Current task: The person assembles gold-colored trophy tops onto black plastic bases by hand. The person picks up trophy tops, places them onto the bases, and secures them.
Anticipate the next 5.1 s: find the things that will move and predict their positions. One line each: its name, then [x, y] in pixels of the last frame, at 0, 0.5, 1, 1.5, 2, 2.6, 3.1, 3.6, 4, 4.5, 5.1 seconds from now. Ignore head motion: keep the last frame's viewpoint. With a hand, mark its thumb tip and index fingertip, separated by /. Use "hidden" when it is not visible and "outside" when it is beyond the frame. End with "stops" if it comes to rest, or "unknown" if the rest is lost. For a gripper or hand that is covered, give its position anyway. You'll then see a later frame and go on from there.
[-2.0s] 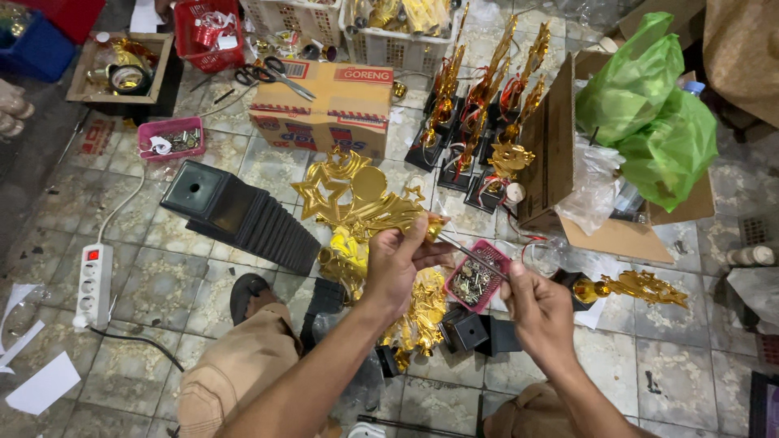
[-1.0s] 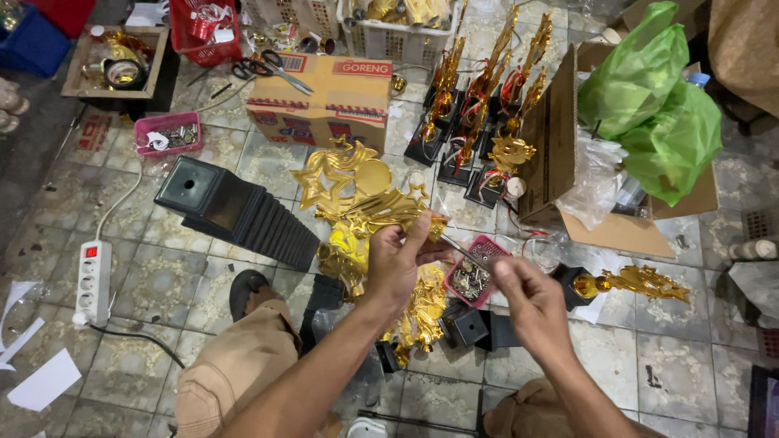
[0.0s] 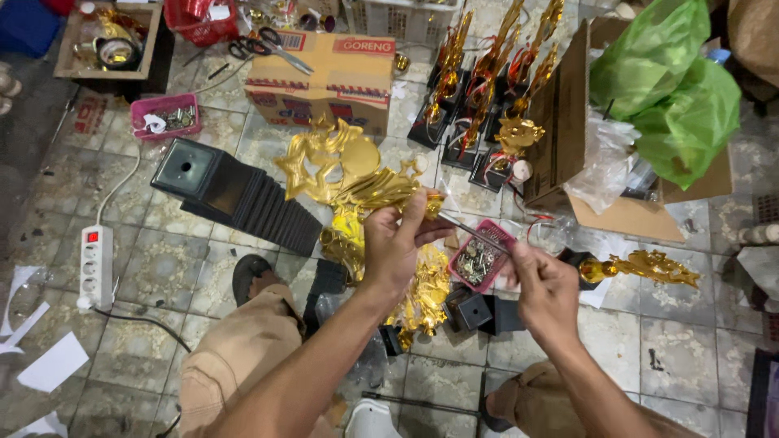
gold star trophy top: [351, 173] [351, 165] [334, 162] [324, 156] [326, 176] [409, 196] [438, 191] [451, 192] [440, 199] [366, 157] [358, 170]
threaded metal rod: [473, 232] [446, 256] [431, 238] [429, 240] [444, 237] hidden hidden hidden [483, 350] [448, 290] [453, 244]
gold cone-shaped trophy stem: hidden hidden hidden [445, 315] [512, 272] [479, 274] [497, 274] [490, 282] [467, 303] [427, 241] [421, 205]
black plastic trophy base: [467, 310] [467, 310] [467, 310] [467, 310] [467, 310] [467, 310] [467, 310] [467, 310] [464, 306] [459, 301] [518, 217]
left hand: [421, 196]/[435, 211] [418, 213]/[425, 221] [410, 206]/[416, 216] [397, 201]/[404, 208] [391, 194]/[404, 198] [465, 242]/[447, 272] [488, 246]/[469, 271] [509, 306]/[499, 235] [487, 330]/[481, 260] [445, 266]/[420, 211] [439, 220]/[409, 193]
right hand: [517, 242]/[502, 276] [447, 289]/[434, 292] [410, 352]/[407, 343] [426, 332]/[446, 311] [509, 290]/[519, 260] [470, 293]/[474, 264] [481, 270]/[477, 244] [491, 258]/[484, 268] [472, 268]/[461, 277] [456, 316]/[474, 285] [516, 238]/[542, 221]

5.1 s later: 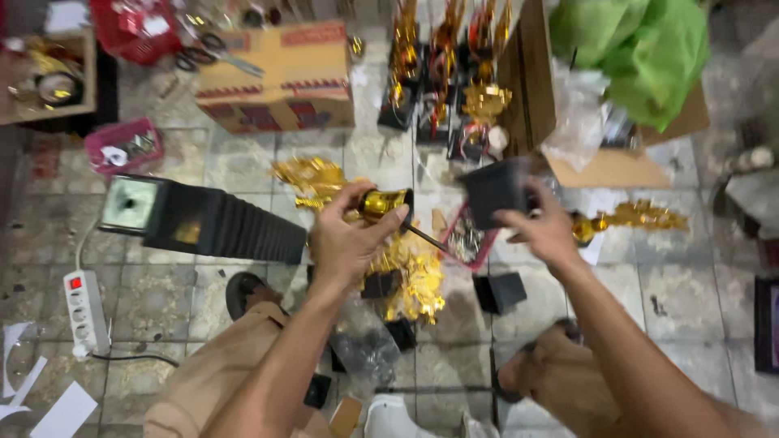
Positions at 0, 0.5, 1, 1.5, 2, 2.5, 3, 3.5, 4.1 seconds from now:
gold star trophy top: [314, 180] [334, 213] [333, 219] [387, 192] [386, 186] [291, 133] [270, 139] [262, 136] [274, 133]
threaded metal rod: [427, 238] [439, 214] [475, 229] [438, 276] hidden hidden hidden hidden hidden
gold cone-shaped trophy stem: [387, 204] [413, 211] [411, 217] [409, 223] [407, 229] [335, 186] [317, 193] [315, 184] [317, 177]
black plastic trophy base: [497, 193] [511, 238] [483, 233] [441, 279] [440, 294] [384, 239] [362, 243] [367, 226] [363, 219]
left hand: [406, 218]/[374, 193] [407, 205]/[403, 196] [417, 220]/[415, 200] [414, 220]/[421, 211] [430, 250]/[418, 214] [369, 207]/[324, 164] [349, 213]/[314, 171] [351, 198]/[307, 167] [350, 188]/[305, 164]
right hand: [496, 217]/[521, 194] [474, 272]/[484, 248] [446, 276]/[466, 238] [444, 276]/[451, 240] [438, 281]/[437, 244] [447, 296]/[452, 278] [474, 316]/[463, 288] [442, 302]/[450, 298] [407, 333]/[413, 328]

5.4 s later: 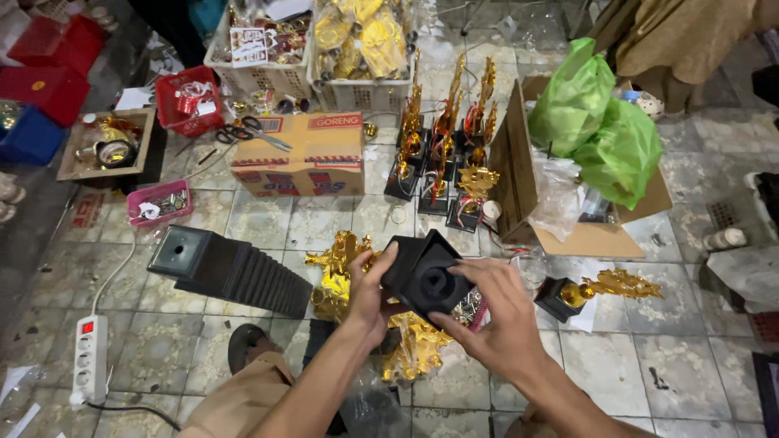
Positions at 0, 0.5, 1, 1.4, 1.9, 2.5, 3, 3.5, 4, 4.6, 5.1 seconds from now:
gold star trophy top: [341, 255] [345, 252] [347, 253] [352, 256] [328, 243] [326, 242] [326, 241] [323, 242] [298, 227] [310, 227] [305, 237]
gold cone-shaped trophy stem: hidden [379, 267] [383, 262] [392, 269] [383, 262] [383, 262] [384, 263] [384, 264] [361, 253] [343, 261] [335, 279]
black plastic trophy base: [424, 274] [430, 282] [432, 278] [438, 297] [434, 282] [438, 281] [440, 282] [439, 282] [414, 269] [386, 293] [383, 310]
black square insert plate: [436, 283] [439, 293] [442, 288] [443, 301] hidden hidden hidden hidden hidden hidden hidden
left hand: [396, 246]/[377, 251] [409, 255]/[381, 255] [409, 251]/[386, 252] [414, 262]/[392, 260] [417, 256]/[368, 253] [426, 257]/[368, 250] [428, 260]/[369, 251] [428, 261]/[366, 251] [402, 252]/[341, 242] [369, 278]/[328, 254] [360, 301]/[325, 270]
right hand: [430, 317]/[452, 270] [440, 323]/[453, 276] [442, 321]/[456, 268] [440, 330]/[449, 277] [447, 301]/[450, 285] [458, 298]/[459, 290] [457, 297]/[458, 300] [460, 304]/[459, 304] [496, 261]/[492, 265] [474, 305]/[474, 298] [468, 304]/[471, 294]

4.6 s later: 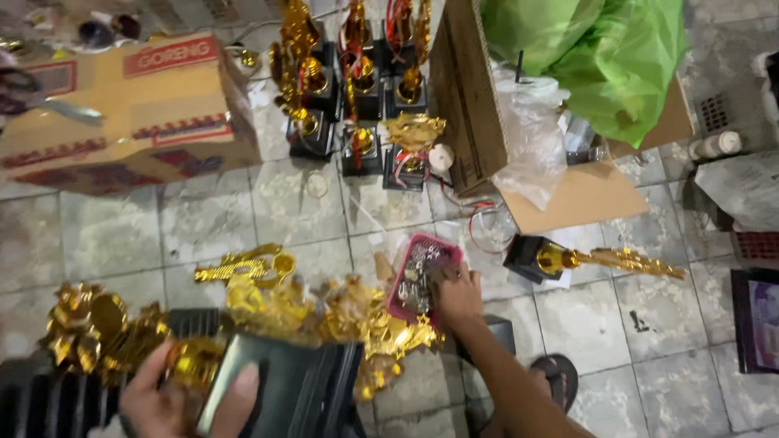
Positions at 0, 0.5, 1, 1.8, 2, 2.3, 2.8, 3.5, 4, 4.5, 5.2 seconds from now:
gold star trophy top: [103, 328] [135, 309] [142, 309] [144, 347] [139, 388] outside [167, 437] [157, 420] [160, 425] [169, 410] [164, 421]
gold cone-shaped trophy stem: [195, 363] [212, 356] [221, 356] [216, 368] [213, 393] outside [263, 430] [254, 419] [257, 425] [267, 411] [265, 421]
black plastic trophy base: [286, 389] [301, 375] [304, 377] [314, 406] [327, 402] outside [374, 430] [361, 422] [364, 429] [370, 419] [367, 433]
black square insert plate: hidden hidden hidden hidden [354, 409] outside [392, 427] [380, 410] [384, 417] [391, 409] [389, 425]
small metal nut: hidden hidden hidden hidden [431, 269] outside outside outside hidden hidden hidden
left hand: [250, 376]/[163, 355] [259, 380]/[193, 342] [267, 375]/[195, 339] [253, 378]/[207, 343] [258, 392]/[211, 352] outside/[252, 390] [297, 437]/[259, 378] [283, 422]/[253, 376] [298, 425]/[257, 377] [308, 414]/[264, 370] [310, 424]/[263, 375]
right hand: [432, 286]/[432, 275] [425, 286]/[428, 270] [430, 282]/[428, 273] [435, 265]/[431, 257] [440, 278]/[434, 264] outside outside outside outside outside outside

